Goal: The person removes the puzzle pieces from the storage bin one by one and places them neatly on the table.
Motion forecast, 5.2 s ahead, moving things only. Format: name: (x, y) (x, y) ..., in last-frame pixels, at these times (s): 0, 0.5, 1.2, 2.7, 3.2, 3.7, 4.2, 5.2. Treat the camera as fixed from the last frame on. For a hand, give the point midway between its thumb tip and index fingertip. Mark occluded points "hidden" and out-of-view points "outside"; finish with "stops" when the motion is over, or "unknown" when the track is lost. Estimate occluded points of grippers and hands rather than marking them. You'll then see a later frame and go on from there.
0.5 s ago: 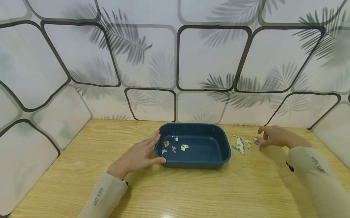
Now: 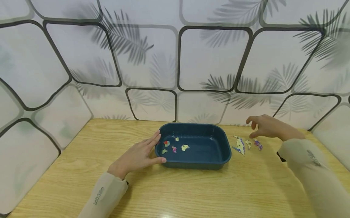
right hand: (247, 131) (230, 126) (208, 125) (181, 139) (176, 145) (175, 148) stops

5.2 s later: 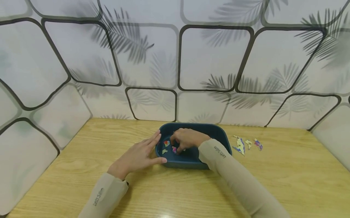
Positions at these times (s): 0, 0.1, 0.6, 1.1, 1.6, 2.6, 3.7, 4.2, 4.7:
small pink puzzle piece: (174, 149) (175, 149) (175, 149) (174, 144) (189, 131) (229, 131) (254, 137) (264, 142) (265, 146)
right hand: (174, 150) (174, 150) (173, 151) (174, 145) (189, 133) (227, 132) (252, 138) (261, 142) (264, 140)

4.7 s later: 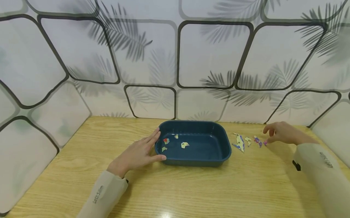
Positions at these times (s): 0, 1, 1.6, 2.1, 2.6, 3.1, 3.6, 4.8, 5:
pale yellow puzzle piece: (184, 145) (184, 145) (184, 145) (184, 145) (184, 145) (184, 145) (185, 145) (191, 135) (194, 133)
right hand: (263, 138) (218, 124) (198, 125) (188, 134) (184, 143) (183, 145) (185, 146) (191, 135) (194, 133)

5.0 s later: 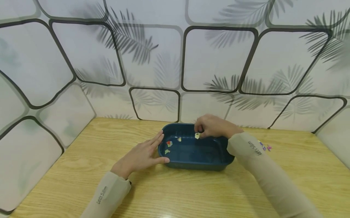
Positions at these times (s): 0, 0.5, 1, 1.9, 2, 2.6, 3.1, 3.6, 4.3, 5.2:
pale yellow puzzle piece: (197, 136) (209, 133) (222, 132) (245, 136) (248, 136) (262, 143) (272, 142) (276, 144) (277, 147) (277, 147)
right hand: (197, 136) (209, 134) (221, 133) (244, 136) (247, 137) (262, 143) (272, 143) (277, 144) (257, 127) (215, 123)

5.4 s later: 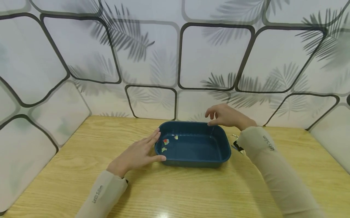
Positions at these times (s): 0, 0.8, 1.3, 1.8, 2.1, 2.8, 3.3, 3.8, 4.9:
tiny cream puzzle piece: (176, 137) (176, 137) (176, 137) (176, 137) (176, 138) (177, 141) (176, 143) (179, 136) (203, 127)
right hand: (206, 121) (189, 126) (184, 132) (179, 138) (178, 141) (178, 143) (176, 144) (179, 137) (203, 128)

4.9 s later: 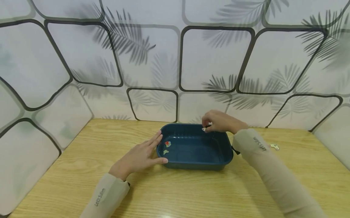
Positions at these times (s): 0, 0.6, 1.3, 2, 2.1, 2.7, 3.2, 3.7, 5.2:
tiny cream puzzle piece: (204, 129) (215, 129) (225, 131) (241, 134) (244, 134) (265, 137) (278, 144) (282, 146) hidden
right hand: (204, 130) (215, 130) (224, 132) (241, 136) (244, 136) (264, 139) (279, 146) unknown

